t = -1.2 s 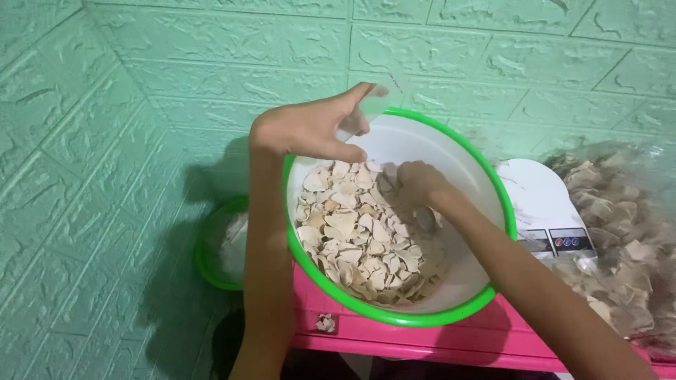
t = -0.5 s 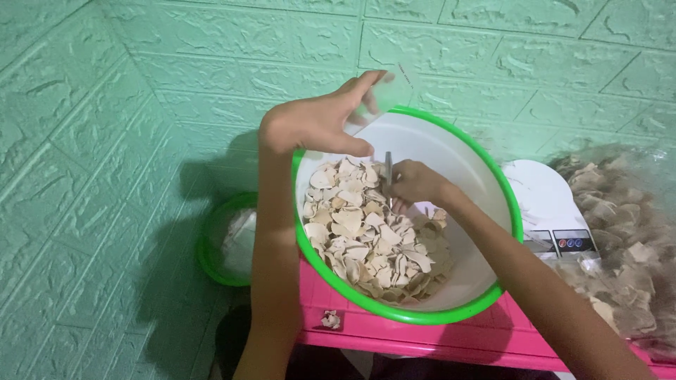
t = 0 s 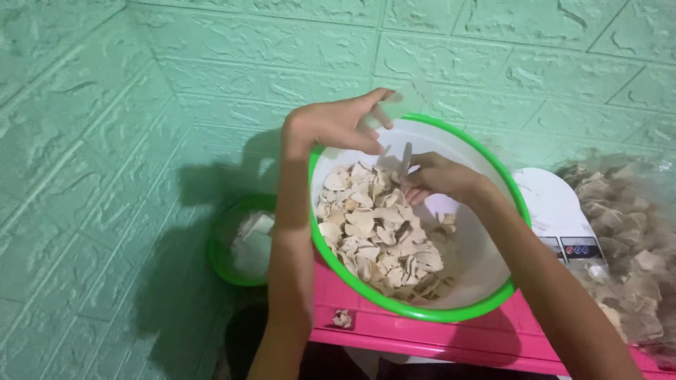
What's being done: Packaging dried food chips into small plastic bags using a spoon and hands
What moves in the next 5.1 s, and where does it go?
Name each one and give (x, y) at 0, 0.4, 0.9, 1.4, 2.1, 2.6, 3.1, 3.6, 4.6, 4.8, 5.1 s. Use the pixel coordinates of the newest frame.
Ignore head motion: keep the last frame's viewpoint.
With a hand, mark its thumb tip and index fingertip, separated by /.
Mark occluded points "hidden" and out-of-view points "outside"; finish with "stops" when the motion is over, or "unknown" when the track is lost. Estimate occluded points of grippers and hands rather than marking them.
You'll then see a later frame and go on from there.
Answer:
metal spoon: (405, 172) (430, 144) (475, 73) (444, 80) (491, 66) (452, 68) (510, 68) (472, 82) (459, 92) (444, 145) (436, 170)
small clear plastic bag: (395, 114) (396, 118) (397, 115) (386, 117) (398, 127) (393, 125) (401, 96) (407, 91) (381, 83) (378, 86) (388, 100)
spoonful of dried chips: hidden (413, 177) (436, 94) (390, 110) (428, 85) (420, 115) (418, 98) (403, 128) (376, 122) (377, 119) (380, 130)
left hand: (381, 152)/(400, 102) (386, 146)/(401, 103) (379, 164)/(408, 120) (386, 161)/(415, 99) (385, 132)/(413, 127) (388, 125)/(406, 108) (386, 111)/(415, 82) (387, 136)/(415, 82) (381, 140)/(414, 88) (388, 142)/(414, 91) (377, 142)/(416, 101)
right hand: (401, 180)/(397, 175) (429, 138)/(426, 140) (478, 60)/(471, 76) (450, 70)/(442, 82) (497, 61)/(489, 73) (456, 58)/(457, 61) (513, 33)/(492, 59) (430, 73)/(446, 88) (455, 75)/(438, 102) (439, 128)/(430, 145) (440, 173)/(433, 170)

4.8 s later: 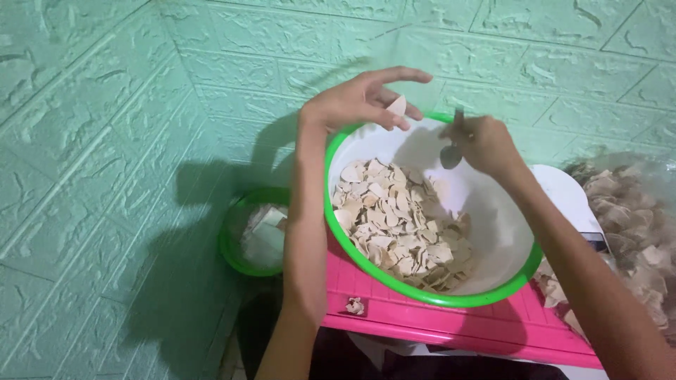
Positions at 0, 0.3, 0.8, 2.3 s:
metal spoon: (455, 138) (446, 164) (431, 169) (476, 59)
small clear plastic bag: (397, 76) (406, 90) (406, 100) (406, 110)
spoonful of dried chips: (395, 109) (397, 120) (394, 124) hidden
left hand: (405, 131)/(432, 81) (394, 132)/(433, 91) (392, 128)/(418, 102) (394, 156)/(427, 135)
right hand: (451, 121)/(442, 138) (451, 166)/(443, 163) (423, 169)/(425, 179) (479, 48)/(471, 58)

